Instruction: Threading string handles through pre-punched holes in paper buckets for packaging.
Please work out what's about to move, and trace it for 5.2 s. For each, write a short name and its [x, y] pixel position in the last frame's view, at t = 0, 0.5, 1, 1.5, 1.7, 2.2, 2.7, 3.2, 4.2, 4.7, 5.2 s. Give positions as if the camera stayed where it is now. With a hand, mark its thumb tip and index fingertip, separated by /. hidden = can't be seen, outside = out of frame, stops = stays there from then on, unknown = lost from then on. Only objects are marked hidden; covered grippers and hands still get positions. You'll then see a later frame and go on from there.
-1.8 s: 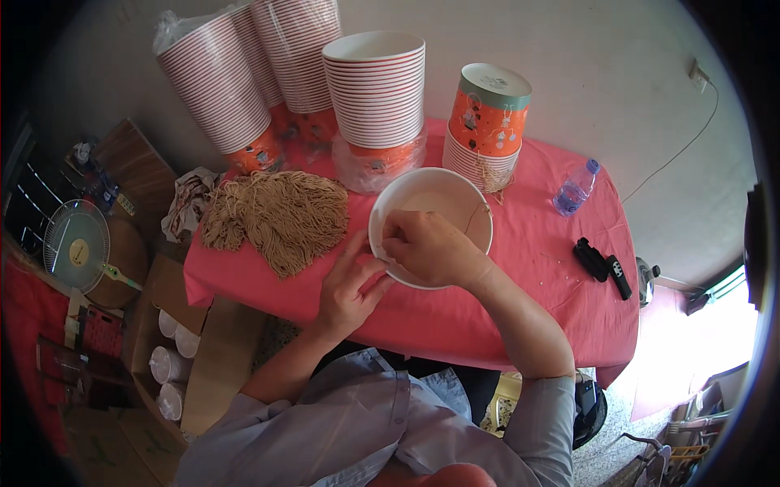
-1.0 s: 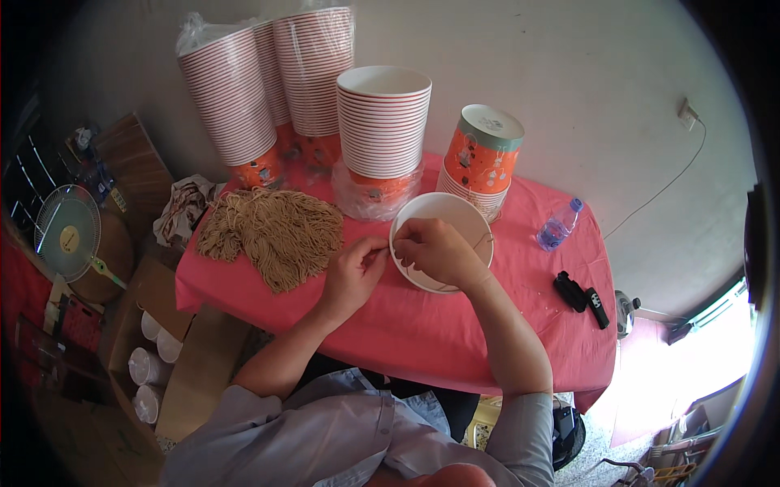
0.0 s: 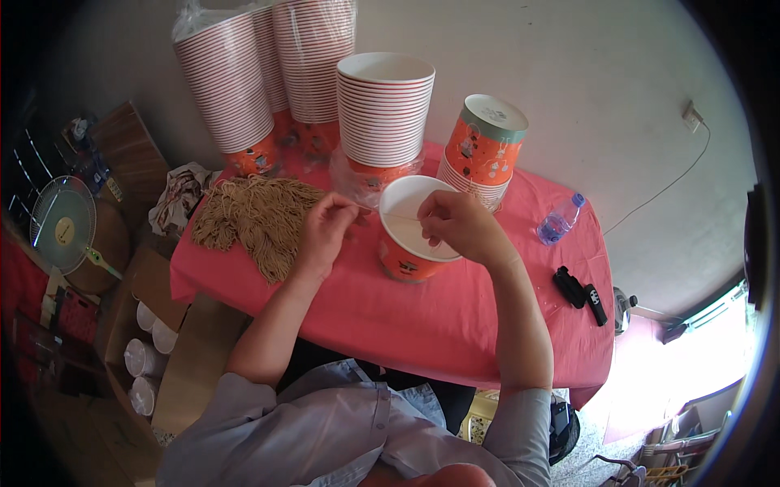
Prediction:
orange paper bucket with white interior: [418, 231] [426, 225] [426, 232] [428, 248] [429, 245] [433, 234] stops
tan string handle: [396, 215] [374, 215] [380, 229] [431, 204] [430, 203] [433, 194] [429, 191] [423, 194] [417, 210] [419, 217] [426, 211]
left hand: [354, 208]/[356, 211] [328, 207]/[335, 206] [358, 157]/[361, 161] [432, 218]/[431, 226] [424, 213]/[429, 222] [419, 185]/[424, 192] [420, 184]/[427, 189] [400, 188]/[408, 195] [423, 209]/[434, 188] [420, 207]/[428, 185] [419, 203]/[419, 191]
right hand: [429, 223]/[427, 221] [400, 231]/[403, 225] [422, 229]/[417, 222] [446, 204]/[443, 198] [444, 199]/[442, 194] [454, 200]/[452, 182] [444, 199]/[445, 191] [455, 185]/[458, 178] [423, 205]/[420, 200] [426, 199]/[425, 201] [433, 194]/[430, 197]

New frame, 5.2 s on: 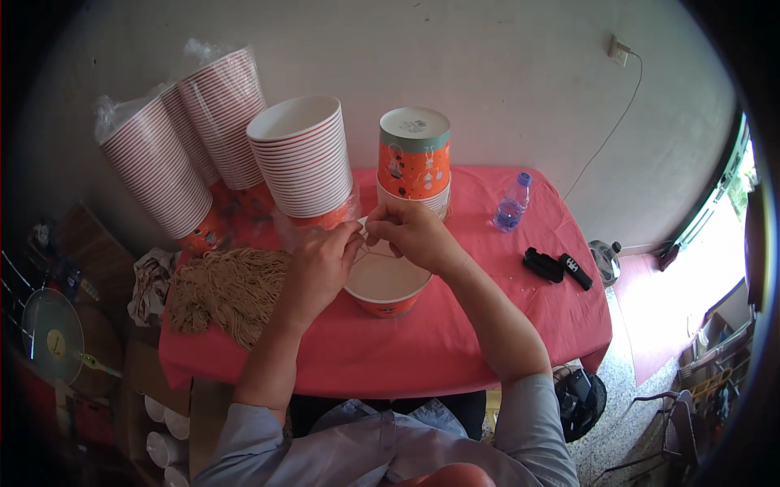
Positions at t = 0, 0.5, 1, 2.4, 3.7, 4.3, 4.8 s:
tan string handle: [370, 246] [370, 246] [374, 241] [359, 241] [357, 241] [352, 247] [361, 244]
left hand: [361, 241]/[357, 230] [355, 239]/[356, 230] [364, 242]/[361, 234] [353, 237]/[356, 247] [350, 240]/[354, 250] [348, 232]/[352, 242] [352, 240]/[358, 243]
right hand: [372, 227]/[371, 230] [373, 224]/[373, 229] [373, 217]/[372, 223] [366, 237]/[365, 232] [368, 240]/[364, 234] [368, 244]/[360, 236] [373, 238]/[367, 233]

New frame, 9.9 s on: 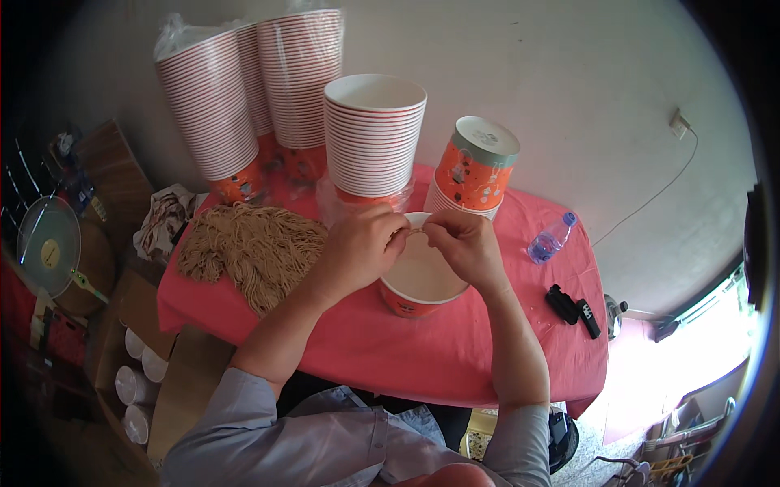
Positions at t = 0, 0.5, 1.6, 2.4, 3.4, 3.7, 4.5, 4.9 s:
orange paper bucket with white interior: [422, 268] [422, 268] [420, 272] [414, 270] [433, 249] [440, 252] [441, 242] [469, 243]
tan string handle: [416, 231] [418, 227] [422, 239] [418, 233] [410, 226] [414, 235] [436, 215] [502, 235]
left hand: [405, 231]/[402, 227] [409, 232]/[406, 228] [419, 238]/[422, 229] [409, 237]/[411, 233] [400, 223]/[401, 217] [403, 225]/[409, 222] [403, 235]/[406, 231] [402, 241]/[405, 237]
right hand: [432, 229]/[428, 227] [431, 226]/[426, 228] [433, 237]/[429, 229] [437, 241]/[434, 233] [440, 224]/[441, 193] [424, 238]/[423, 231] [465, 204]/[466, 202] [511, 187]/[508, 187]

